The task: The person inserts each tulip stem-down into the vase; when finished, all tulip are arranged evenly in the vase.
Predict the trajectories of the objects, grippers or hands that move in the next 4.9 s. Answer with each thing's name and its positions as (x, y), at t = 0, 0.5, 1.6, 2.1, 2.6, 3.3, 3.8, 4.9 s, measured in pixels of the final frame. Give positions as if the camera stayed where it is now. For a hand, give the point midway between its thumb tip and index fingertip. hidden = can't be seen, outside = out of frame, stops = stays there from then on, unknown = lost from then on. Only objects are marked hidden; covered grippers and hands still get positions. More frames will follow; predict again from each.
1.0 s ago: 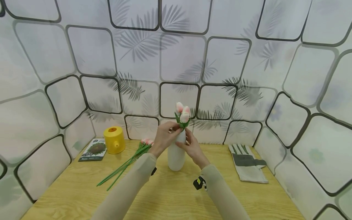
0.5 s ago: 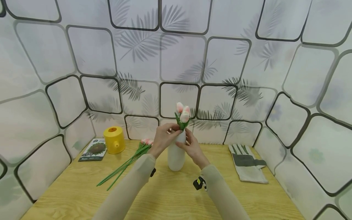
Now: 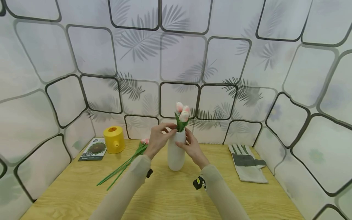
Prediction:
deep pink tulip: (134, 157) (134, 157) (134, 157) (134, 157) (135, 155) (142, 145) (143, 134) (140, 127)
left hand: (177, 128) (162, 131) (137, 152) (133, 157) (133, 156) (140, 143) (141, 135) (143, 126)

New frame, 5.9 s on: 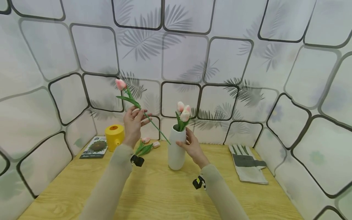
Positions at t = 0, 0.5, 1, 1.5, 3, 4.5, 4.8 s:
deep pink tulip: (140, 109) (141, 103) (150, 98) (163, 104) (176, 115) stops
left hand: (142, 107) (142, 100) (152, 96) (167, 106) (178, 122) (174, 123) (167, 127)

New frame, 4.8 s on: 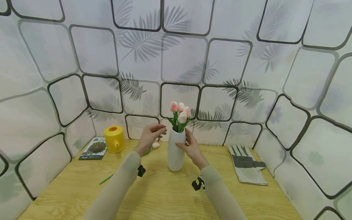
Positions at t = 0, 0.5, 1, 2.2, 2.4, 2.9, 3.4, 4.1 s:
white tulip with pink base: (152, 148) (152, 148) (152, 148) (141, 156) (141, 157) (141, 150) (145, 138) (141, 129)
left hand: (166, 128) (153, 140) (142, 151) (139, 158) (140, 157) (142, 148) (146, 137) (144, 129)

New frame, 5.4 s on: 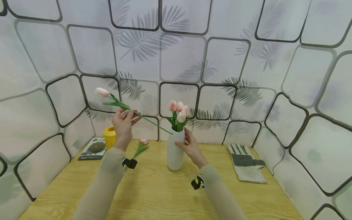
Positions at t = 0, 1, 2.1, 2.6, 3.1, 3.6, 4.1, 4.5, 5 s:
white tulip with pink base: (132, 112) (145, 104) (174, 113) (177, 114) stops
left hand: (133, 108) (149, 104) (175, 120) (176, 123) (177, 127) (174, 126) (178, 128) (173, 129) (164, 134)

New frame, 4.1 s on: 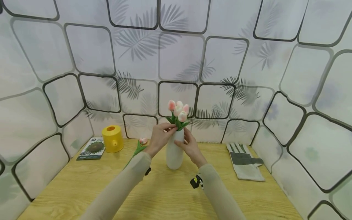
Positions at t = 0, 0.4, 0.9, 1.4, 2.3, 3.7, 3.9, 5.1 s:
pink tulip with splayed white petal: (134, 155) (134, 155) (134, 155) (134, 155) (133, 156) (136, 150) (138, 146) (128, 124)
left hand: (177, 127) (172, 128) (163, 133) (148, 138) (132, 157) (137, 146) (137, 143) (131, 120)

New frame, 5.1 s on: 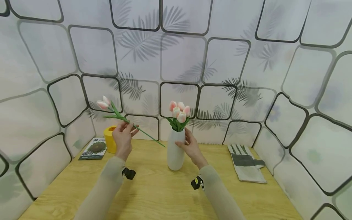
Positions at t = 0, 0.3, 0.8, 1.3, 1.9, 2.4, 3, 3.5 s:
pink tulip with splayed white petal: (129, 123) (127, 116) (129, 110) (136, 102) (149, 97) (162, 105) (170, 114) (168, 115)
left hand: (132, 121) (132, 115) (133, 108) (140, 102) (153, 99) (166, 111) (173, 122) (172, 121)

